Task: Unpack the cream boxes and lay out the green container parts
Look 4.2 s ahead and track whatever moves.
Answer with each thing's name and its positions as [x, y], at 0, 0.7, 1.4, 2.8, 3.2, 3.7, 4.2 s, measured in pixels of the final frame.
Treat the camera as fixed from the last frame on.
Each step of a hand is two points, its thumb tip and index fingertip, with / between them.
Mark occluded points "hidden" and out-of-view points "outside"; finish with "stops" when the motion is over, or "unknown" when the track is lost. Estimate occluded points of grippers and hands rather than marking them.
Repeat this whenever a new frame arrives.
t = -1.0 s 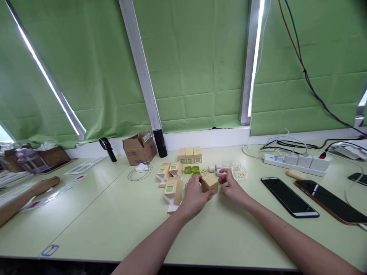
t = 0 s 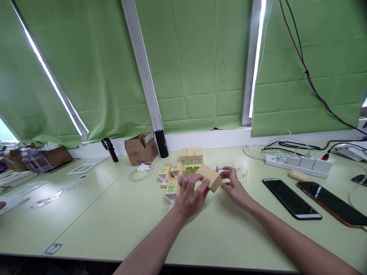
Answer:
cream cardboard box with green label: [209, 178] [211, 182] [215, 185] [208, 182] [208, 180] [209, 183] [210, 183]
left hand: [204, 187]/[208, 182] [213, 190]/[208, 177] [213, 191]/[214, 183] [211, 188]/[206, 179] [205, 191]/[206, 177] [209, 188]/[207, 179] [209, 188]/[205, 172]
right hand: [221, 183]/[223, 171] [218, 185]/[220, 171] [218, 190]/[217, 173] [218, 188]/[218, 175] [214, 197]/[202, 193] [225, 178]/[220, 171] [224, 181]/[215, 174]

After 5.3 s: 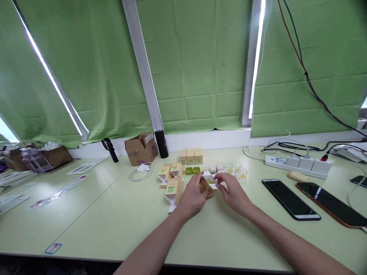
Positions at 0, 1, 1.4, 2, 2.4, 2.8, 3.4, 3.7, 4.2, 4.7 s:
cream cardboard box with green label: [208, 186] [212, 187] [210, 185] [203, 176] [201, 171] [199, 172] [197, 168] [197, 169] [209, 177] [215, 172]
green container lid: hidden hidden [216, 182] [227, 176] [223, 179] [219, 186] [218, 187] stops
clear plastic container base: hidden hidden hidden [223, 179] [221, 184] [219, 193] stops
left hand: [209, 192]/[205, 173] [212, 195]/[214, 176] [208, 193]/[211, 174] [201, 183]/[201, 166] [201, 178]/[194, 162] [198, 173]/[192, 163] [191, 170]/[192, 166] [191, 170]/[195, 166] [202, 175]/[203, 172] [208, 183]/[207, 170]
right hand: [220, 184]/[215, 180] [219, 183]/[218, 187] [219, 177]/[220, 181] [227, 167]/[228, 172] [222, 171]/[225, 177] [218, 179]/[221, 184] [217, 180]/[219, 185] [218, 178]/[216, 177] [214, 181]/[212, 179] [220, 173]/[216, 175]

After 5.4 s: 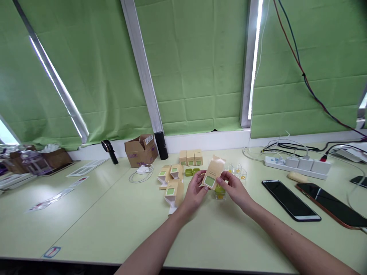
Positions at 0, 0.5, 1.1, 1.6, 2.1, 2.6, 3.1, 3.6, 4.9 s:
cream cardboard box with green label: [213, 175] [213, 175] [214, 175] [215, 177] [216, 179] [219, 179] [217, 180] [212, 178] [149, 200]
left hand: [211, 186]/[207, 173] [209, 194]/[207, 173] [213, 193]/[209, 172] [208, 185]/[213, 175] [217, 194]/[213, 176] [208, 183]/[208, 175] [213, 184]/[212, 184] [194, 180]/[204, 180] [147, 196]/[138, 207]
right hand: [217, 177]/[218, 180] [218, 176]/[216, 178] [221, 173]/[218, 177] [219, 173]/[217, 172] [218, 174]/[216, 174] [221, 172]/[220, 173] [219, 175]/[218, 174] [229, 169]/[226, 174] [227, 170]/[223, 175]

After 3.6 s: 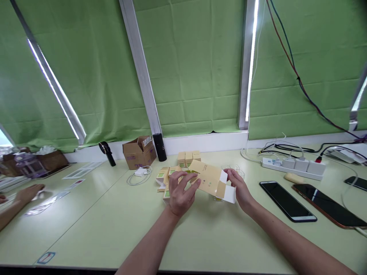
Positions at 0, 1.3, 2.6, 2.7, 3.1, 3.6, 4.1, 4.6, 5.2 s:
cream cardboard box with green label: [210, 180] [148, 203] [159, 200] stops
green container lid: [217, 192] [217, 192] [217, 192] [217, 192] [218, 189] [213, 180] stops
clear plastic container base: [218, 198] [218, 198] [218, 198] [218, 198] [218, 196] [214, 186] stops
left hand: [193, 181]/[202, 182] [145, 199]/[136, 210] [161, 186]/[160, 191] [175, 186]/[176, 191] [217, 201]/[217, 183] [212, 184]/[206, 176] [206, 176]/[205, 176] [205, 176]/[206, 181] [216, 188]/[211, 175]
right hand: [228, 170]/[224, 176] [226, 172]/[221, 176] [221, 183]/[220, 180] [225, 186]/[220, 181] [228, 189]/[222, 180] [215, 187]/[215, 180] [221, 179]/[214, 180] [220, 179]/[213, 180] [220, 187]/[217, 174]

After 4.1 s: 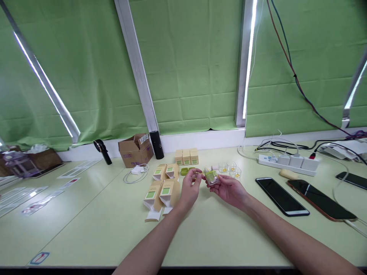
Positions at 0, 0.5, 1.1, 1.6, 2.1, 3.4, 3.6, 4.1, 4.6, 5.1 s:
green container lid: [210, 176] [209, 176] [210, 178] [205, 176] [208, 181] [196, 174] [195, 174] [196, 177] stops
clear plastic container base: [213, 182] [211, 182] [211, 184] [210, 176] [211, 184] [211, 180] [213, 177] [226, 163] [225, 170] [225, 171]
left hand: [202, 173]/[201, 173] [202, 173]/[203, 178] [213, 185]/[207, 173] [208, 183]/[204, 171] [212, 187]/[212, 178] [193, 168]/[192, 173] [193, 168]/[191, 173] [195, 170]/[194, 176] stops
right hand: [217, 176]/[210, 177] [217, 176]/[210, 177] [216, 184]/[213, 171] [215, 186]/[215, 170] [208, 188]/[211, 173] [212, 186]/[214, 170] [215, 184]/[217, 170] [229, 166]/[226, 166] [230, 173]/[227, 174] [230, 175]/[227, 172]

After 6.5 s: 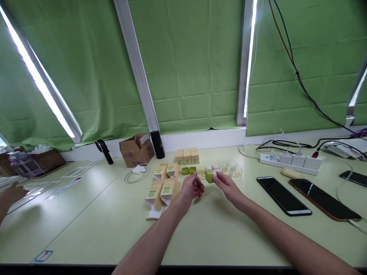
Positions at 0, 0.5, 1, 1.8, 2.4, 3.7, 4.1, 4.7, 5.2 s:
green container lid: [209, 176] [209, 177] [208, 178] [200, 172] [200, 176] [199, 177] [203, 176] [203, 175] [196, 170]
small white container insert: [215, 176] [216, 176] [213, 179] [205, 172] [205, 175] [204, 177] [207, 176] [216, 166] [216, 164]
left hand: [198, 171]/[199, 183] [196, 173]/[194, 180] [207, 177]/[204, 174] [201, 174]/[199, 166] [203, 177]/[202, 168] [201, 176]/[205, 171] [205, 180]/[204, 171] [202, 178]/[201, 169] [197, 173]/[193, 165]
right hand: [213, 176]/[208, 178] [214, 176]/[209, 180] [210, 182]/[212, 177] [206, 176]/[205, 165] [208, 178]/[201, 172] [208, 179]/[201, 173] [208, 177]/[204, 173] [220, 163]/[214, 166] [218, 163]/[216, 161]

